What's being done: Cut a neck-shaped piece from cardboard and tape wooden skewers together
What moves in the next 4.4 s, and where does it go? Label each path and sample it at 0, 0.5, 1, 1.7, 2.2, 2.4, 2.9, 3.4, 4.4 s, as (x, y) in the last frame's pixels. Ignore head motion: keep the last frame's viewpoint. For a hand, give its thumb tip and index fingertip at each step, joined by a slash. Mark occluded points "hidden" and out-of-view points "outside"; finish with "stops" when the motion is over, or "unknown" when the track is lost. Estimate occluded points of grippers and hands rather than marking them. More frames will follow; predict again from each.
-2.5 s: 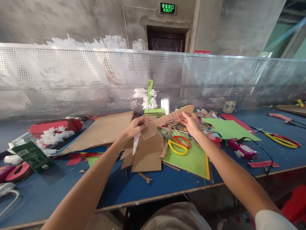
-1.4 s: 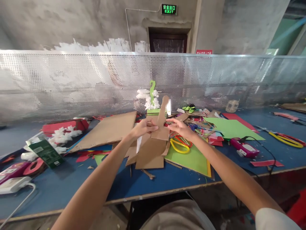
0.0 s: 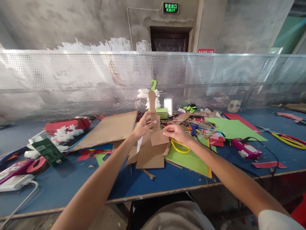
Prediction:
neck-shaped cardboard piece: (155, 121) (161, 112) (161, 112) (154, 126) (150, 133) (148, 136) (142, 133) (142, 136) (141, 141)
cut cardboard sheet: (151, 151) (151, 151) (151, 151) (151, 151) (151, 151) (151, 151) (151, 145) (150, 146) (148, 149)
scissors with yellow and red loop handles: (179, 146) (179, 146) (179, 146) (179, 146) (179, 146) (179, 146) (179, 146) (179, 144) (181, 139)
left hand: (157, 122)/(154, 112) (163, 131)/(164, 129) (162, 130)/(163, 128) unknown
right hand: (162, 134)/(163, 132) (164, 131)/(166, 131) (164, 130)/(166, 130) (168, 133)/(168, 129) (170, 137)/(167, 133) (170, 133)/(169, 131) (172, 132)/(169, 131) (175, 133)/(171, 133) (182, 128)/(183, 128)

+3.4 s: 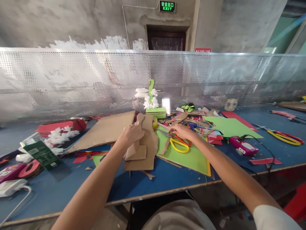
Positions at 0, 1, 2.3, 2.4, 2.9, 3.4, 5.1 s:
neck-shaped cardboard piece: (140, 136) (138, 141) (123, 136) (123, 135) (124, 138) (113, 136) (113, 136)
cut cardboard sheet: (148, 146) (146, 150) (129, 145) (130, 146) (130, 145) (128, 147) hidden
right hand: (173, 132)/(169, 132) (181, 127)/(181, 128) (183, 122)/(183, 120) (181, 125)/(181, 124) (180, 126)/(181, 125) (182, 126)/(181, 126) (179, 128)/(178, 127)

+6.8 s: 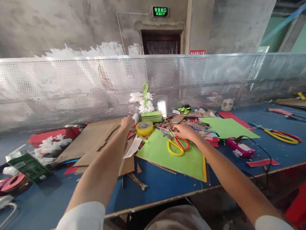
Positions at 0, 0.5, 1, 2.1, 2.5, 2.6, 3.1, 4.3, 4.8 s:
cut cardboard sheet: (99, 157) (102, 155) (105, 153) (109, 149) stops

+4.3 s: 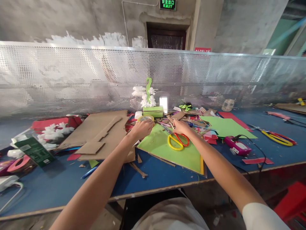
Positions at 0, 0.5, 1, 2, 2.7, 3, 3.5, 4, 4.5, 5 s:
wooden skewer: hidden (173, 124) (177, 128) (172, 129) (139, 123) (135, 127) (134, 126) (134, 125) (127, 122) (123, 122)
left hand: (152, 126)/(154, 125) (152, 128)/(156, 128) (161, 141)/(168, 137) (166, 134)/(172, 134) (155, 123)/(157, 122) (154, 125)/(155, 125) (158, 127)/(157, 127) (157, 127)/(159, 125) (147, 121)/(151, 121) (144, 118)/(146, 119)
right hand: (174, 132)/(174, 127) (174, 132)/(174, 128) (176, 125)/(176, 122) (169, 121)/(167, 119) (172, 121)/(169, 121) (167, 127)/(168, 130) (166, 127)/(165, 131) (166, 127)/(166, 132) (176, 114)/(173, 117) (167, 135)/(168, 130)

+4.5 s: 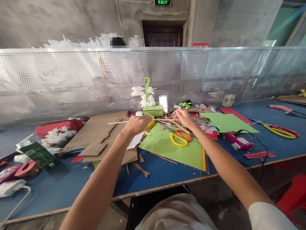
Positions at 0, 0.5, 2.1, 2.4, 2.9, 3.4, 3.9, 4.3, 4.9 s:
scissors with yellow and red loop handles: (178, 135) (179, 138) (193, 114) (193, 115) stops
wooden skewer: (127, 122) (123, 123) (127, 126) (127, 126) (129, 126) (136, 129) (140, 132) (138, 132) (142, 132)
wooden skewer: (165, 118) (163, 114) (166, 115) (165, 117) (168, 125) (172, 129) (173, 130) (170, 133) (173, 134)
blue hot glue gun: hidden (189, 124) (189, 124) (189, 124) (188, 124) (186, 112) (182, 113) (175, 116) (184, 116)
left hand: (147, 120)/(151, 120) (144, 117)/(146, 118) (148, 118)/(149, 119) (149, 119)/(150, 120) (152, 126)/(152, 127) (157, 131)/(156, 133) (160, 131)/(160, 131) stops
right hand: (176, 112)/(173, 115) (168, 133)/(168, 128) (188, 114)/(183, 112) (185, 114)/(184, 112) (185, 125)/(186, 119) (186, 114)/(188, 110) (178, 118)/(181, 116) (175, 123)/(176, 121) (180, 110)/(179, 118)

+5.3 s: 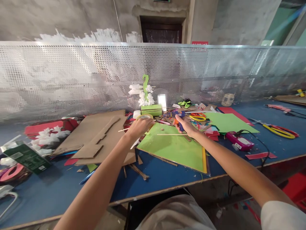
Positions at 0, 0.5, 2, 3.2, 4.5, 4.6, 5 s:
wooden skewer: (173, 135) (173, 135) (173, 135) (173, 135) (171, 135) (171, 135) (174, 128)
blue hot glue gun: (179, 119) (178, 119) (178, 118) (188, 113) (187, 118) stops
left hand: (153, 121)/(153, 122) (151, 121)/(152, 123) (151, 120)/(152, 121) (151, 122)/(153, 123) (147, 124)/(149, 124) (148, 125)/(149, 125) (151, 127)/(151, 130)
right hand: (175, 115)/(174, 125) (174, 116)/(176, 127) (175, 116)/(174, 126) (181, 119)/(187, 120) (166, 135)/(165, 134) (166, 134)/(165, 135) (170, 127)/(167, 129)

